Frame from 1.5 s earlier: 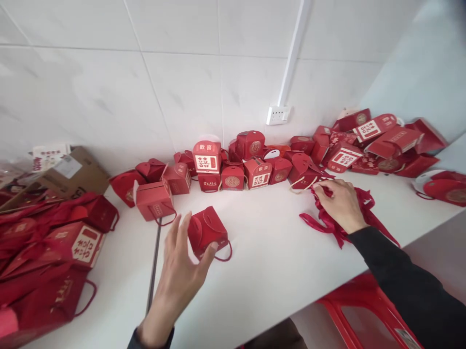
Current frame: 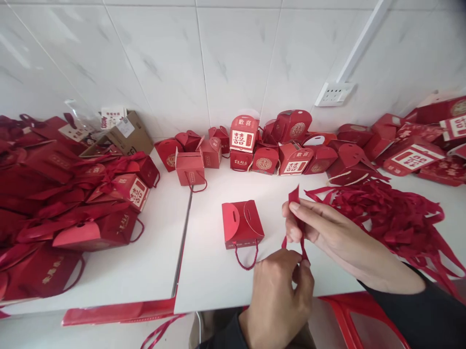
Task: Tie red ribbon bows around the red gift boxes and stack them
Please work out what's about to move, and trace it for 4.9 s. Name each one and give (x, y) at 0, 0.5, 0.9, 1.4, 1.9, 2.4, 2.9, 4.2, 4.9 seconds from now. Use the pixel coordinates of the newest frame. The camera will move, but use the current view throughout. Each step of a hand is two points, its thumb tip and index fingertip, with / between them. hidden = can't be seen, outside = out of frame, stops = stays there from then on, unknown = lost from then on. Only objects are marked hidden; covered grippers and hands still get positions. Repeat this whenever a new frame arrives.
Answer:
red gift box with rounded flaps and cord handle: (242, 224) (244, 223) (243, 222) (242, 223) (242, 224) (243, 224) (243, 224) (255, 235) (257, 238)
red satin ribbon: (299, 228) (288, 242) (286, 240) (274, 239) (269, 240) (229, 213) (256, 234) (258, 217) (250, 203)
left hand: (303, 268)/(311, 284) (237, 222)/(242, 211) (242, 217)/(249, 211) (240, 220)/(238, 204) (232, 223)/(227, 206) (166, 205)/(166, 209) (224, 224)/(227, 218) (219, 209)/(230, 213) (250, 197)/(254, 228)
right hand: (288, 201)/(288, 226) (258, 217)/(274, 236) (252, 216)/(270, 231) (241, 207)/(244, 215) (235, 214)/(236, 220) (261, 199)/(257, 196) (264, 221)/(264, 223) (282, 200)/(277, 199) (260, 198)/(253, 191)

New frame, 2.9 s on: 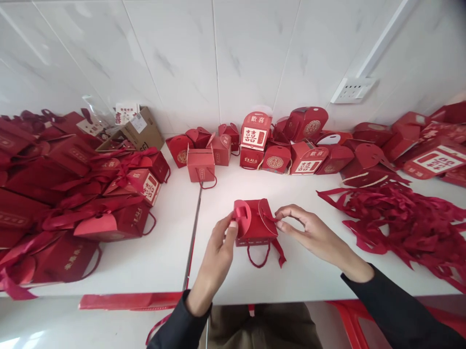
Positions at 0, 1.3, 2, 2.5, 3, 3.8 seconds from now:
red gift box with rounded flaps and cord handle: (255, 222) (268, 234) (272, 237) (272, 239) (270, 234) (265, 239)
red satin ribbon: (268, 233) (272, 215) (265, 201) (257, 212) (260, 227) (262, 228)
left hand: (236, 221)/(238, 215) (233, 206)/(242, 211) (265, 195)/(268, 226) (258, 209)/(276, 202) (239, 237)/(241, 246) (228, 209)/(220, 210)
right hand: (277, 220)/(276, 222) (297, 199)/(291, 198) (276, 196)/(268, 189) (264, 209)/(258, 216) (298, 212)/(301, 219) (289, 225)/(289, 223)

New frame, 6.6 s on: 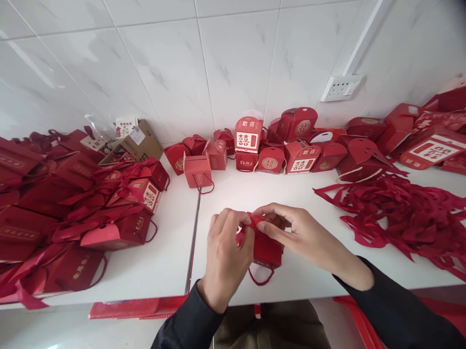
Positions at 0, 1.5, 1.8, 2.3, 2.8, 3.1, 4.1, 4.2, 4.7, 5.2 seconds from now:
red satin ribbon: (254, 222) (263, 222) (262, 219) (262, 229) (260, 226) (262, 233) (259, 228) (258, 229) (265, 238) (265, 243)
left hand: (243, 224)/(249, 229) (255, 213)/(258, 230) (261, 208)/(258, 230) (272, 223)/(269, 242) (265, 212)/(270, 236) (267, 222)/(266, 226) (252, 237)/(261, 237) (252, 244)/(262, 243) (260, 273)/(272, 277) (272, 285)/(285, 293)
right hand: (257, 223)/(252, 220) (270, 211)/(271, 217) (266, 215)/(270, 221) (258, 210)/(262, 221) (264, 213)/(266, 221) (269, 228)/(269, 235) (264, 227)/(265, 234) (269, 223)/(269, 229) (268, 210)/(265, 215) (259, 211)/(256, 216)

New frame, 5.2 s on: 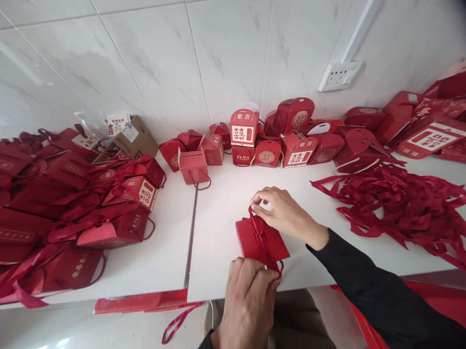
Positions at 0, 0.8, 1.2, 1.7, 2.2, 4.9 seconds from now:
red gift box with rounded flaps and cord handle: (262, 239) (262, 240) (251, 232) (252, 232) (252, 232) (82, 166)
red satin ribbon: (261, 237) (262, 233) (251, 224) (251, 226) (249, 226) (83, 158)
left hand: (268, 277)/(280, 285) (247, 209)/(248, 212) (229, 198)/(228, 203) (211, 198)/(207, 196) (239, 211)/(242, 217) (97, 167)/(69, 157)
right hand: (254, 205)/(252, 210) (279, 250)/(281, 260) (298, 261)/(303, 275) (308, 233)/(305, 226) (262, 233)/(263, 239) unknown

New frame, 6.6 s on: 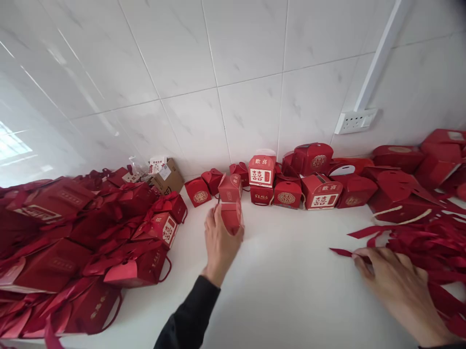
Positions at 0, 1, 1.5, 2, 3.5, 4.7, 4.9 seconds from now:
light red gift box with upright flaps: (231, 211) (283, 275) (279, 266) (279, 266) (279, 278) stops
red satin ribbon: (344, 253) (330, 285) (448, 184) (435, 204) (279, 249) (270, 253) (262, 259)
left hand: (238, 225)/(221, 203) (278, 269)/(292, 257) outside/(456, 344) (351, 314)/(383, 313) (258, 258)/(250, 241) (261, 263)/(247, 246) (252, 256)/(249, 250)
right hand: (357, 254)/(355, 259) (324, 267)/(333, 294) (435, 132)/(418, 151) (427, 198)/(392, 223) (274, 248)/(277, 264) (267, 251)/(272, 267) (266, 251)/(266, 263)

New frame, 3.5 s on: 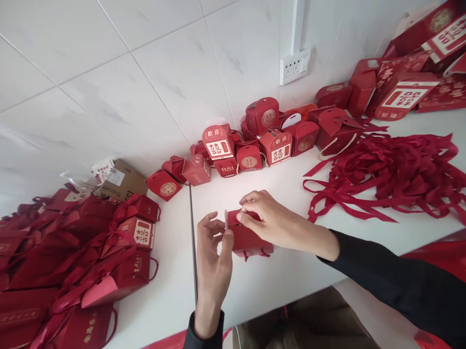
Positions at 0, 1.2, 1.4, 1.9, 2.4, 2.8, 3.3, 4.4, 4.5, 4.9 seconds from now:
light red gift box with upright flaps: (249, 236) (249, 238) (251, 238) (253, 233) (253, 233) (257, 236) (271, 244) (276, 246) stops
red satin ribbon: (244, 212) (238, 218) (232, 226) (228, 226) (251, 220) (253, 218) (246, 213) (268, 217) (266, 225) (258, 230)
left hand: (227, 227)/(218, 215) (229, 230)/(217, 221) (220, 227)/(220, 223) (164, 249)/(161, 253) (222, 227)/(225, 219) (222, 216)/(235, 224) (244, 211)/(258, 237) (251, 219)/(261, 217) (250, 221)/(262, 218) (251, 228)/(256, 224)
right hand: (240, 213)/(245, 225) (236, 217)/(243, 230) (235, 218)/(238, 228) (289, 198)/(287, 204) (289, 202)/(284, 209) (271, 198)/(272, 205) (250, 206)/(239, 196) (262, 218)/(264, 229) (261, 219)/(264, 229) (264, 213)/(270, 214)

